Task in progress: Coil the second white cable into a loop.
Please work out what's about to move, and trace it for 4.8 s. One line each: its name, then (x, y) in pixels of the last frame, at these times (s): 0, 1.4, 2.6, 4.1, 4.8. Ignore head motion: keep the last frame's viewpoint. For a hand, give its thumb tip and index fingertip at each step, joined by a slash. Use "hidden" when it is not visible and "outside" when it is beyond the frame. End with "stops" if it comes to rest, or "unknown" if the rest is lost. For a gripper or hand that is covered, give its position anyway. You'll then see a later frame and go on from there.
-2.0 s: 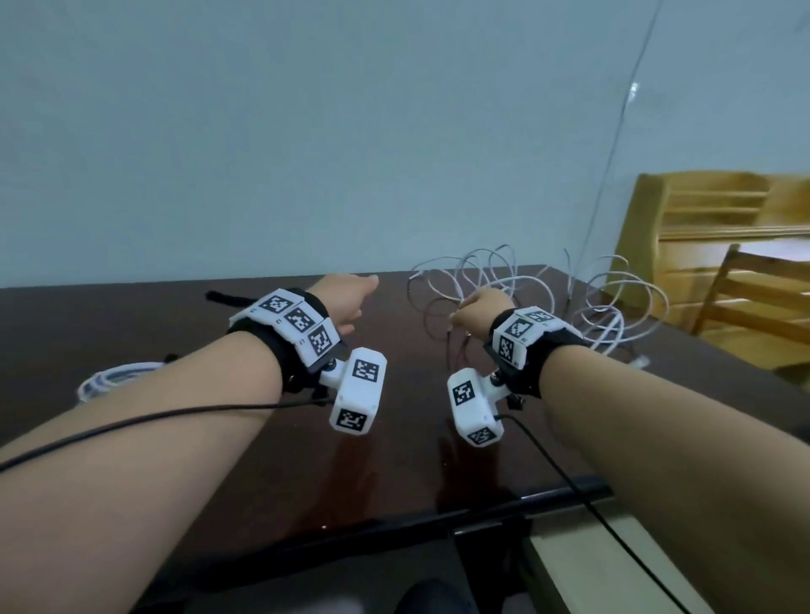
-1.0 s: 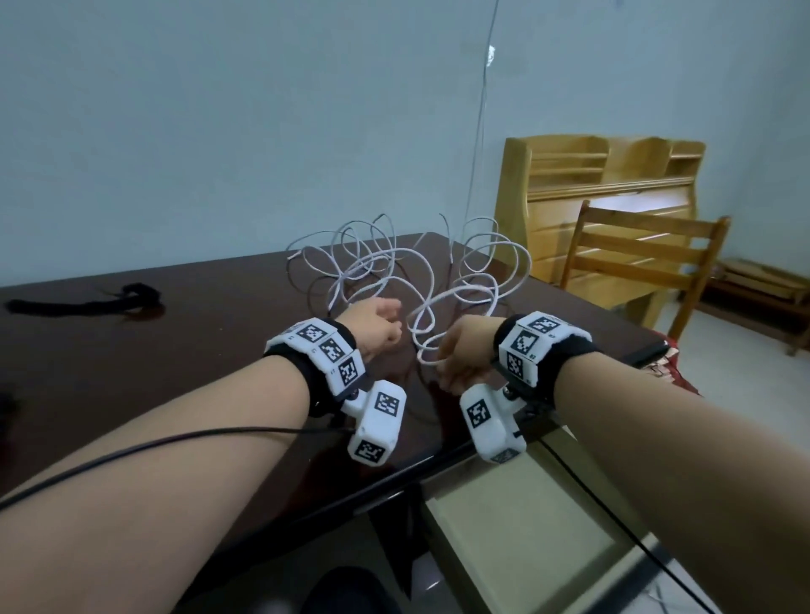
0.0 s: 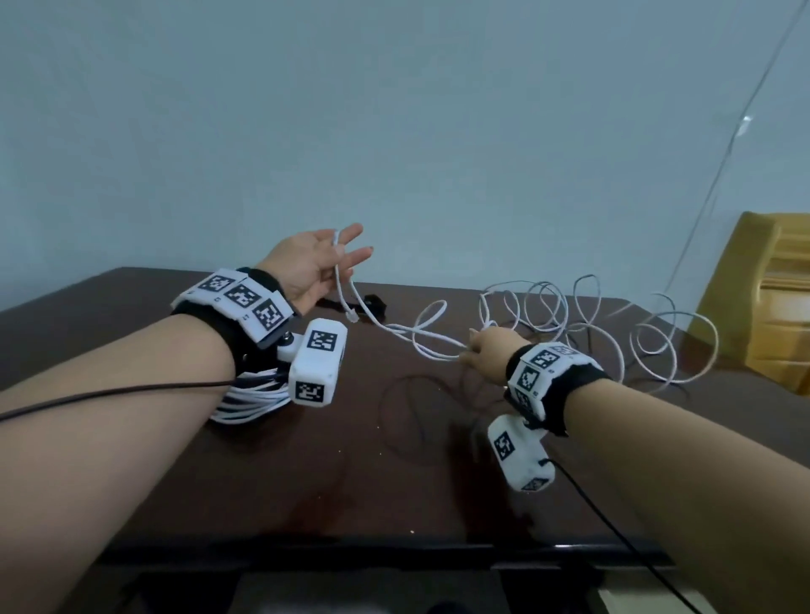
long white cable: (532, 323) (440, 337) (432, 299) (428, 300) (421, 297)
left hand: (343, 256)/(338, 241) (359, 249)/(361, 250) (336, 188)/(351, 226) (381, 236)/(375, 259) (274, 226)/(287, 251)
right hand: (463, 356)/(472, 351) (420, 323)/(408, 313) (438, 340)/(438, 313) (422, 252)/(422, 272) (447, 294)/(455, 271)

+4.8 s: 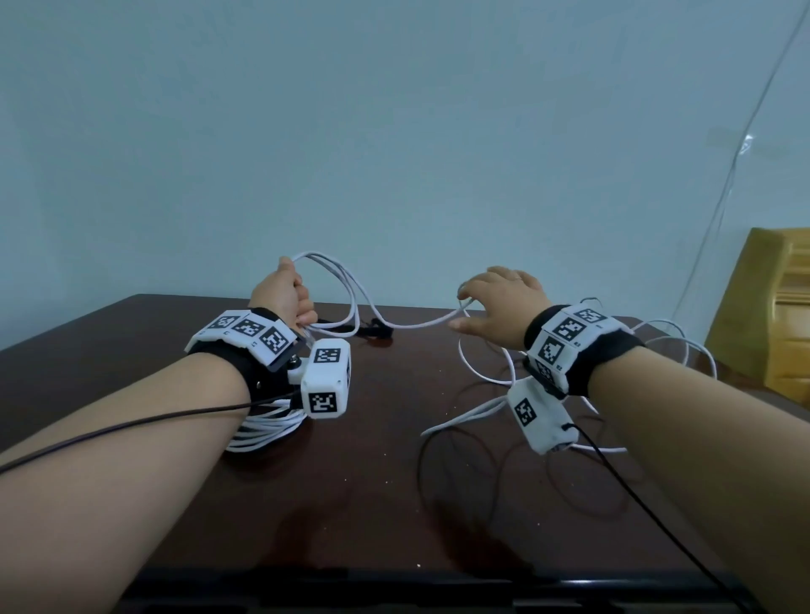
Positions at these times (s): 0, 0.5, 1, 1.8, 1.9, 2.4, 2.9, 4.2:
long white cable: (424, 324) (402, 330) (410, 328) (428, 334) (418, 330) (443, 331) (430, 327) (470, 359)
left hand: (281, 256)/(294, 280) (338, 254)/(344, 280) (382, 256)/(398, 295) (377, 263)/(382, 285) (355, 259)/(362, 281) (292, 266)/(305, 285) (319, 273)/(324, 282) (392, 290)/(389, 308)
right hand: (450, 319)/(458, 296) (419, 309)/(428, 314) (398, 282)/(426, 279) (417, 290)/(430, 303) (427, 307)/(438, 298) (522, 336)/(496, 330) (468, 306)/(473, 314) (467, 415)/(493, 386)

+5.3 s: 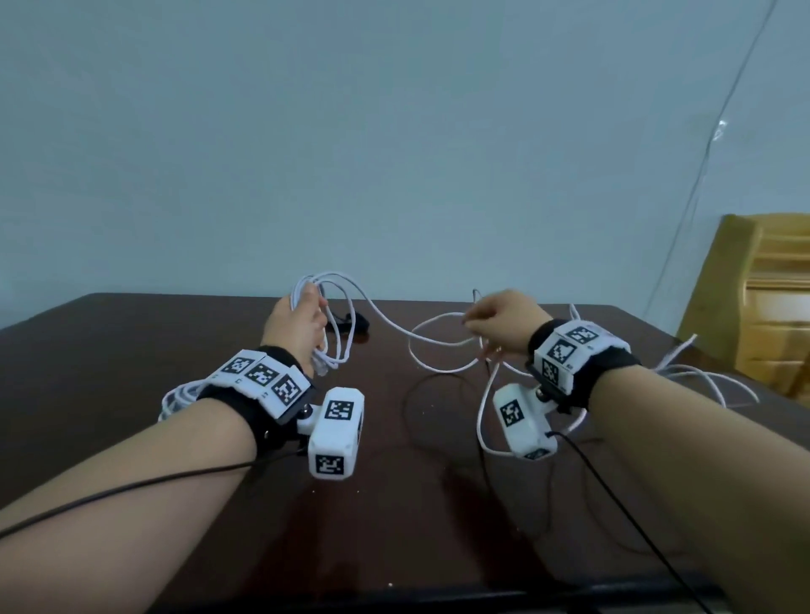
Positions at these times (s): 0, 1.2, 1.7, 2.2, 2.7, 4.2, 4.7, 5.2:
long white cable: (424, 335) (405, 317) (400, 318) (414, 333) (384, 344) (382, 342) (378, 332) (394, 327)
left hand: (309, 283)/(322, 304) (212, 249)/(234, 268) (256, 249)/(276, 267) (284, 260)/(299, 280) (335, 284)/(355, 298) (292, 278)/(297, 307) (285, 275)/(293, 303) (324, 291)/(332, 310)
right hand: (466, 323)/(458, 323) (483, 339)/(500, 330) (493, 212)/(487, 212) (450, 282)/(445, 264) (368, 273)/(395, 298) (437, 377)/(459, 362) (390, 421)/(424, 406) (479, 310)/(481, 310)

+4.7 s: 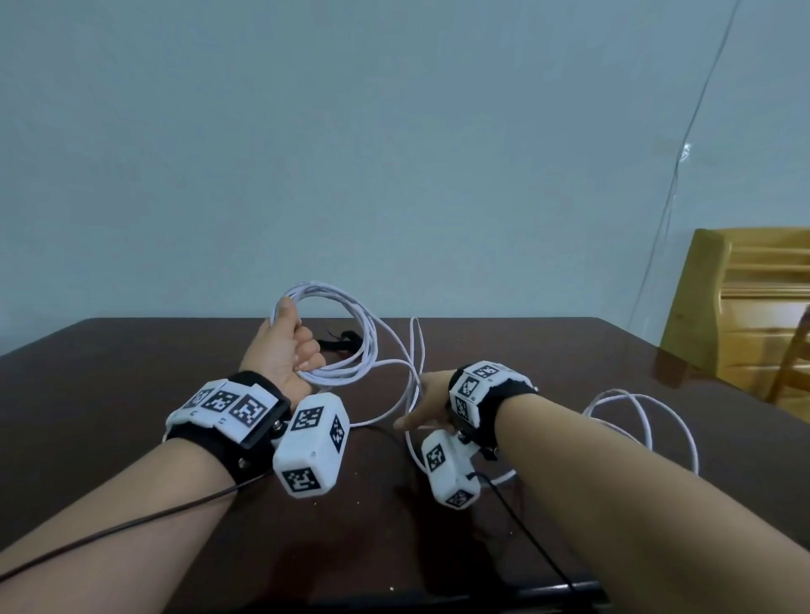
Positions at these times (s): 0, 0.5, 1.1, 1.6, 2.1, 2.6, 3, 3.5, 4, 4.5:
long white cable: (373, 348) (388, 343) (394, 344) (367, 338) (334, 278) (371, 301) (385, 279) (340, 300) (338, 296) (360, 275)
left hand: (286, 297)/(294, 323) (322, 311)/(330, 329) (318, 325)/(331, 342) (307, 278)/(309, 304) (237, 221)/(256, 245) (286, 264)/(304, 284) (301, 251)/(319, 267) (277, 270)/(288, 285) (297, 253)/(306, 271) (363, 274)/(365, 281)
right hand: (386, 432)/(419, 417) (468, 325)/(470, 325) (442, 357)/(456, 359) (420, 302)/(427, 305) (459, 372)/(470, 360) (420, 336)/(427, 322) (393, 316)/(416, 298) (426, 287)/(421, 288) (399, 307)/(398, 318) (382, 323)/(372, 327)

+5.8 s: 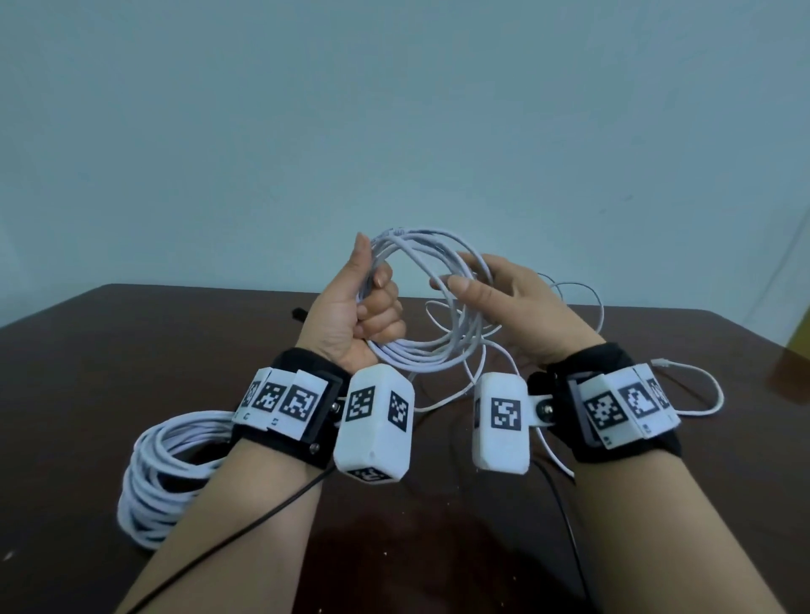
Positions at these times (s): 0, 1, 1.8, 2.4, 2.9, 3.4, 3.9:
long white cable: (449, 310) (409, 294) (407, 315) (407, 319) (434, 327) (439, 308) (435, 315)
left hand: (357, 233)/(380, 282) (305, 251)/(314, 283) (331, 267)/(338, 291) (395, 265)/(412, 282) (398, 266)/(399, 301) (404, 282)/(380, 296) (406, 274)/(414, 292)
right hand: (442, 277)/(442, 260) (469, 311)/(462, 325) (419, 336)/(414, 337) (419, 328)/(426, 307) (449, 312)/(487, 284) (421, 311)/(435, 301) (463, 256)/(473, 298)

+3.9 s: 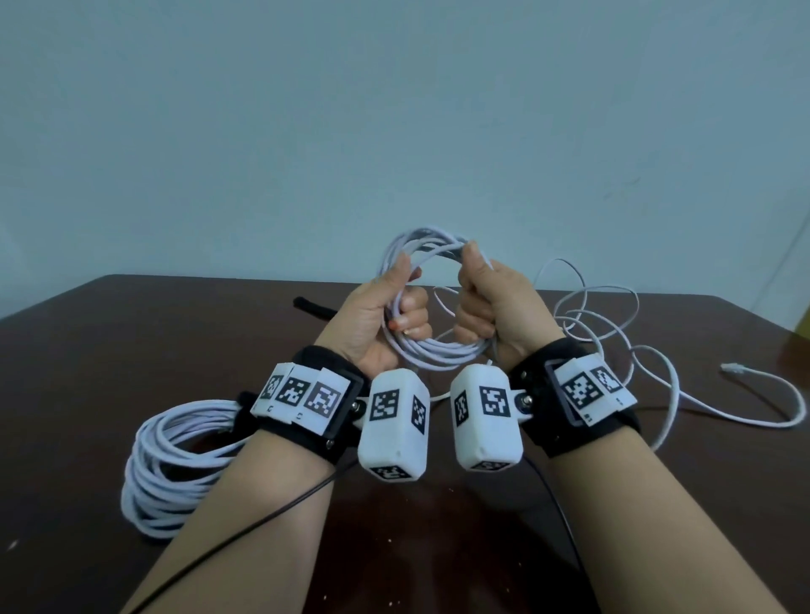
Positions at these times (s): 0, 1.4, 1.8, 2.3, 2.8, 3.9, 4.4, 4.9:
long white cable: (437, 301) (411, 299) (403, 300) (405, 304) (409, 304) (436, 313) (367, 284) (357, 286)
left hand: (407, 259)/(415, 278) (306, 233)/(336, 286) (345, 234)/(350, 281) (396, 252)/(413, 279) (362, 244)/(370, 278) (422, 280)/(381, 304) (265, 240)/(271, 288) (255, 242)/(271, 285)
right hand: (465, 240)/(476, 284) (474, 270)/(478, 292) (452, 300)/(434, 308) (400, 330)/(442, 290) (430, 303)/(443, 317) (433, 279)/(443, 286) (433, 337)/(442, 338) (442, 349)/(455, 350)

